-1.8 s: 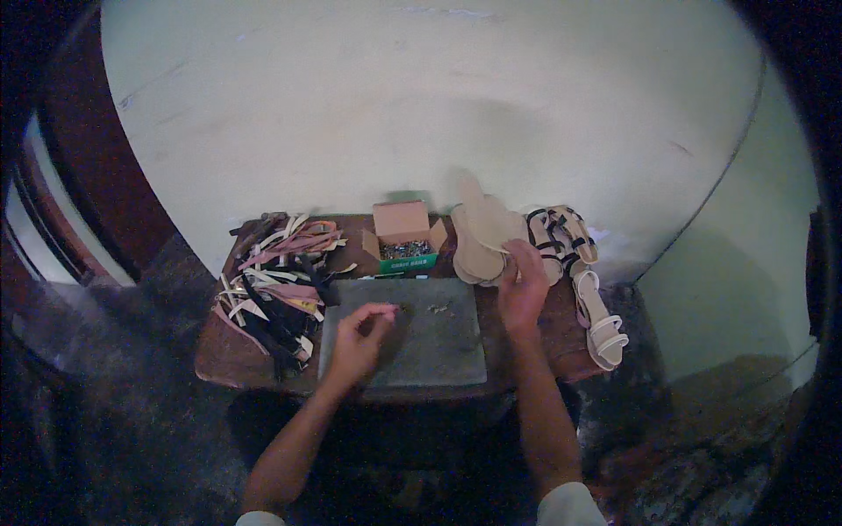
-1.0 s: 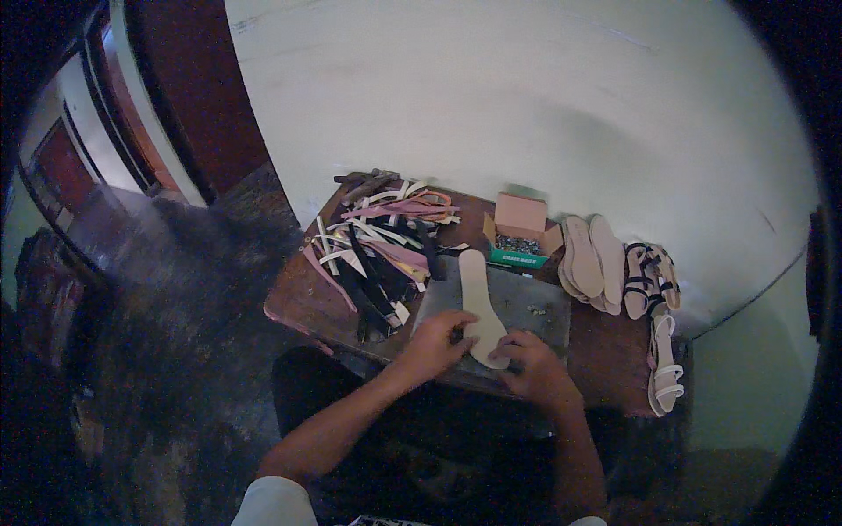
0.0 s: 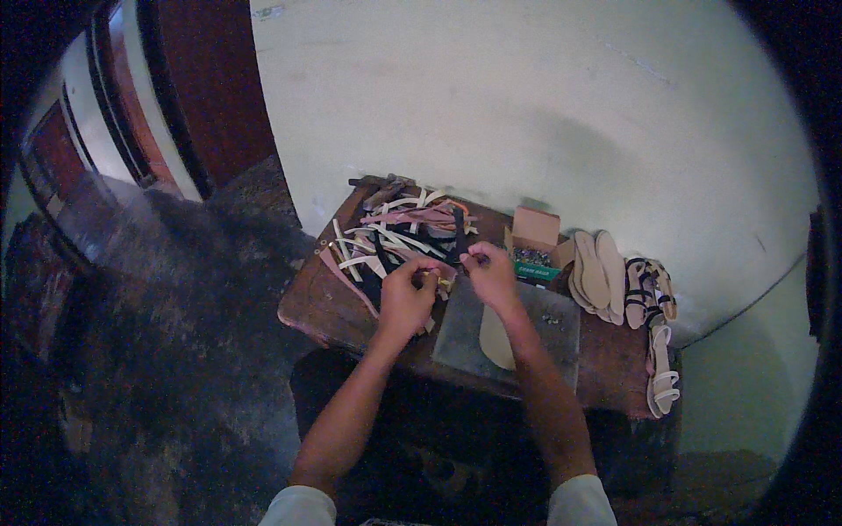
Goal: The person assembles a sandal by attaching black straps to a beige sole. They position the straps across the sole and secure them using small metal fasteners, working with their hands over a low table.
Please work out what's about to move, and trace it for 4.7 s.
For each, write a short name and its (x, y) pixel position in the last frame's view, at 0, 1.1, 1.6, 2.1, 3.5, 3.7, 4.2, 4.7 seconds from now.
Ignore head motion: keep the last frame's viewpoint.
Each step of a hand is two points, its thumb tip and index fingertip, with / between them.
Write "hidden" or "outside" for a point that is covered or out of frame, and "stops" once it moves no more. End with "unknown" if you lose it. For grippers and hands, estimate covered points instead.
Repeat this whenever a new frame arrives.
beige sandal sole: (495, 329) (495, 329) (495, 329) (495, 329) (498, 318) (499, 313) (491, 303) (483, 314)
black strap: (459, 237) (504, 304) (513, 316) (501, 309) (499, 303) (502, 303) (491, 311) (480, 318)
left hand: (434, 272)/(436, 264) (500, 314)/(498, 291) (497, 334)/(499, 321) (465, 319)/(471, 306) (477, 328)/(468, 318) (478, 328)/(471, 316) (469, 312)/(467, 297) (455, 297)/(460, 279)
right hand: (462, 258)/(468, 247) (500, 354)/(503, 340) (543, 327)/(545, 308) (521, 333)/(523, 315) (515, 329)/(520, 317) (513, 331)/(521, 314) (507, 338)/(514, 321) (495, 354)/(501, 335)

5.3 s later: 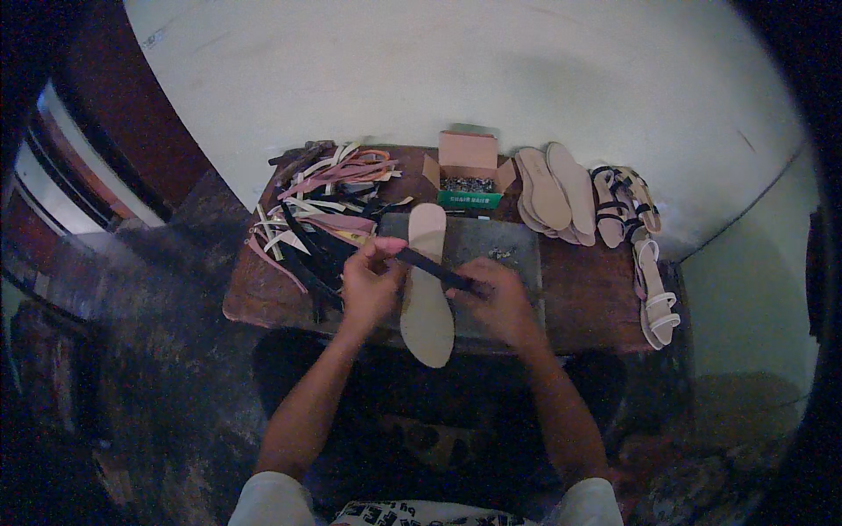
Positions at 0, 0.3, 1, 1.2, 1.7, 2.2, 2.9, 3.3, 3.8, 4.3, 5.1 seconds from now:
beige sandal sole: (426, 287) (444, 306) (448, 308) (457, 309) (455, 316) (453, 319) (429, 307) (428, 318) (412, 305) (413, 307) (427, 322)
black strap: (434, 268) (455, 256) (451, 266) (457, 265) (457, 258) (456, 262) (448, 268) (462, 248) (388, 211) (405, 210) (478, 254)
left hand: (401, 261)/(401, 246) (435, 276)/(427, 261) (434, 279)/(427, 261) (442, 283)/(431, 264) (431, 277)/(430, 259) (431, 280)/(429, 260) (432, 273)/(424, 263) (443, 289)/(436, 279) (420, 271)/(424, 266) (424, 270)/(419, 266) (442, 291)/(438, 277)
right hand: (453, 297)/(455, 277) (473, 274)/(480, 248) (467, 278)/(464, 258) (470, 274)/(468, 259) (469, 274)/(464, 266) (465, 277)/(463, 267) (451, 284)/(460, 275) (471, 273)/(487, 262) (498, 254)/(496, 235) (476, 248)/(475, 240) (465, 293)/(466, 285)

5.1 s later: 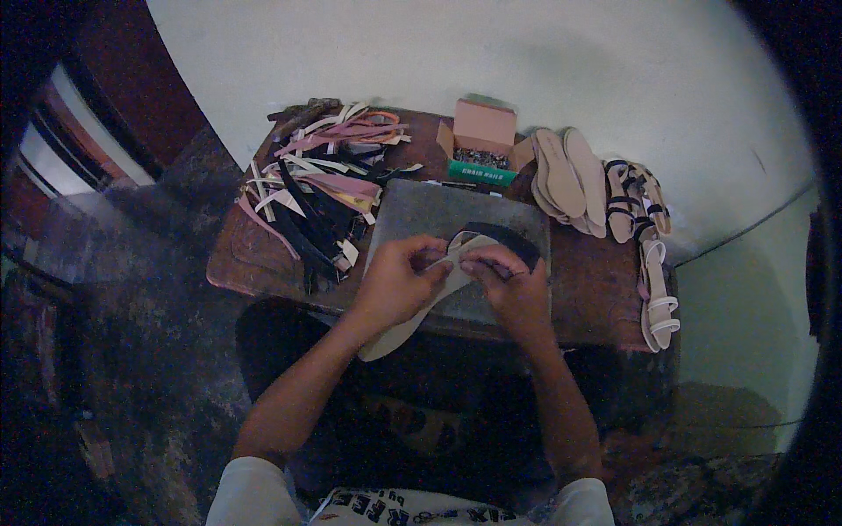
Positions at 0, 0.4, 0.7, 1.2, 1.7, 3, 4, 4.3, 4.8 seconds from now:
beige sandal sole: (428, 300) (431, 300) (430, 300) (431, 299) (449, 278) (460, 288) (419, 300) (423, 299) (435, 294)
black strap: (489, 231) (494, 238) (493, 239) (494, 240) (498, 253) (499, 297) (433, 186) (421, 178) (427, 183)
left hand: (448, 268)/(444, 252) (449, 266)/(446, 251) (450, 264)/(445, 248) (449, 263)/(448, 248) (451, 269)/(451, 254) (452, 278)/(454, 272) (437, 252)/(432, 250) (432, 255)/(426, 245) (434, 257)/(420, 242)
right hand: (471, 272)/(473, 264) (465, 276)/(467, 262) (466, 274)/(468, 261) (466, 273)/(468, 260) (470, 268)/(476, 256) (478, 274)/(472, 260) (484, 255)/(492, 225) (523, 232)/(525, 213) (505, 239)/(506, 226)

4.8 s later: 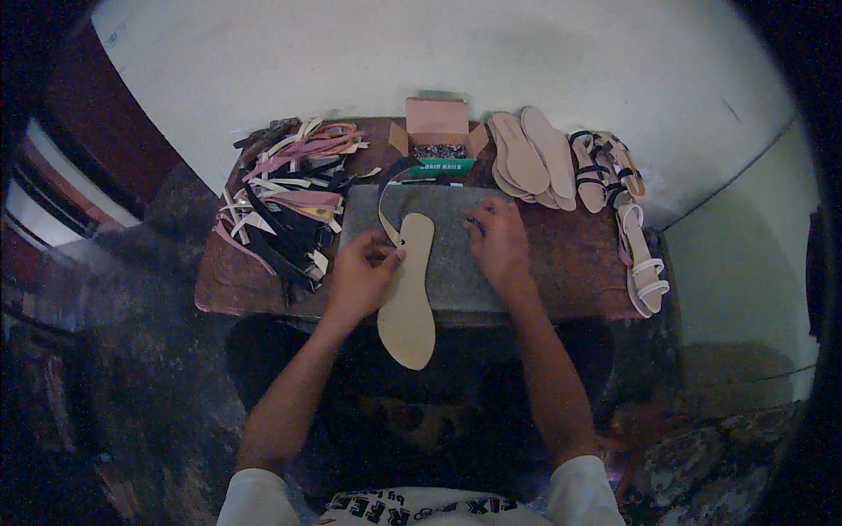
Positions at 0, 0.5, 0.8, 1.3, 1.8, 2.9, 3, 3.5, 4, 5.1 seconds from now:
black strap: (385, 184) (381, 183) (383, 185) (383, 184) (383, 184) (372, 187) (370, 186) (364, 191) (398, 200) (416, 228)
left hand: (402, 255)/(388, 242) (402, 257)/(388, 247) (403, 257)/(390, 249) (402, 257)/(390, 251) (402, 256)/(390, 247) (392, 219)/(372, 192) (389, 216)/(370, 185) (375, 212)/(361, 184) (389, 223)/(390, 187) (412, 247)/(405, 212)
right hand: (472, 226)/(471, 213) (479, 221)/(479, 212) (475, 227)/(473, 218) (477, 227)/(476, 220) (470, 223)/(473, 216) (449, 231)/(456, 228) (447, 231)/(451, 228) (457, 226)/(452, 219) (452, 225)/(444, 222) (439, 238)/(435, 224)

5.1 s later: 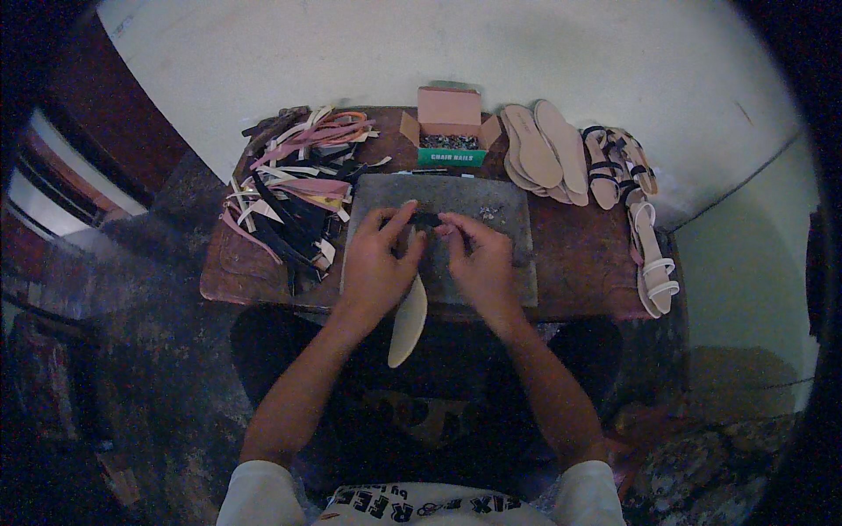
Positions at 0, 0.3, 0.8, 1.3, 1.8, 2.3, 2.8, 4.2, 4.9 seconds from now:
beige sandal sole: (414, 296) (428, 298) (442, 291) (442, 271) (459, 260) (459, 263) (458, 265) (460, 259) (458, 258)
black strap: (425, 218) (424, 217) (418, 226) (407, 257) (420, 249) (412, 246) (417, 249) (441, 259) (443, 259)
left hand: (420, 238)/(414, 203) (421, 235)/(412, 207) (408, 226)/(407, 210) (404, 243)/(424, 226) (412, 233)/(422, 222) (407, 228)/(417, 220) (409, 228)/(418, 221) (421, 254)/(422, 234) (423, 259)/(421, 238)
right hand: (448, 229)/(444, 215) (438, 245)/(442, 219) (431, 250)/(431, 223) (443, 256)/(431, 233) (447, 243)/(441, 224) (443, 251)/(445, 239) (445, 249)/(447, 237) (452, 245)/(446, 231) (455, 246)/(444, 231)

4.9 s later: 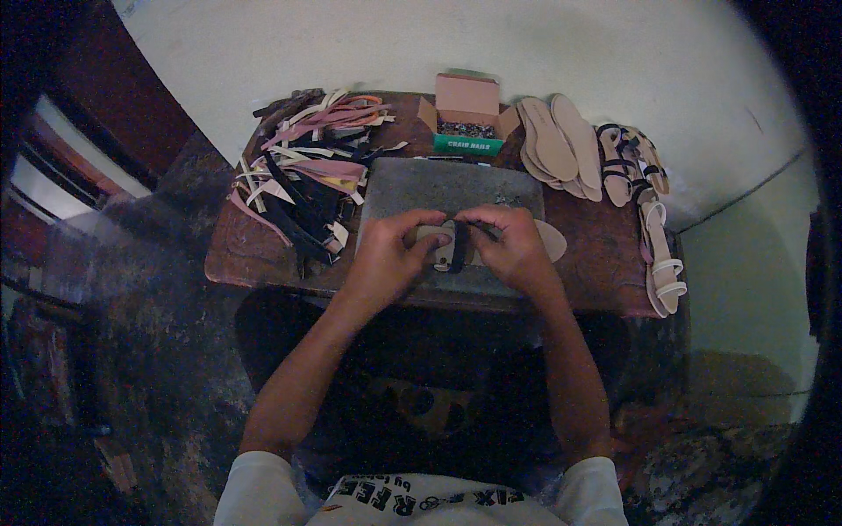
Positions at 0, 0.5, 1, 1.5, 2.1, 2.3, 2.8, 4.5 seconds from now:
beige sandal sole: (474, 246) (471, 246) (467, 248) (473, 252) (475, 246) (479, 236) (483, 228) (473, 237)
black strap: (459, 246) (456, 248) (450, 248) (452, 250) (439, 243) (431, 236) (450, 235) (460, 254)
right hand: (471, 234)/(461, 218) (468, 234)/(457, 220) (463, 234)/(454, 221) (468, 236)/(457, 223) (473, 221)/(466, 209) (478, 217)/(477, 203) (465, 237)/(461, 222) (469, 243)/(457, 222)

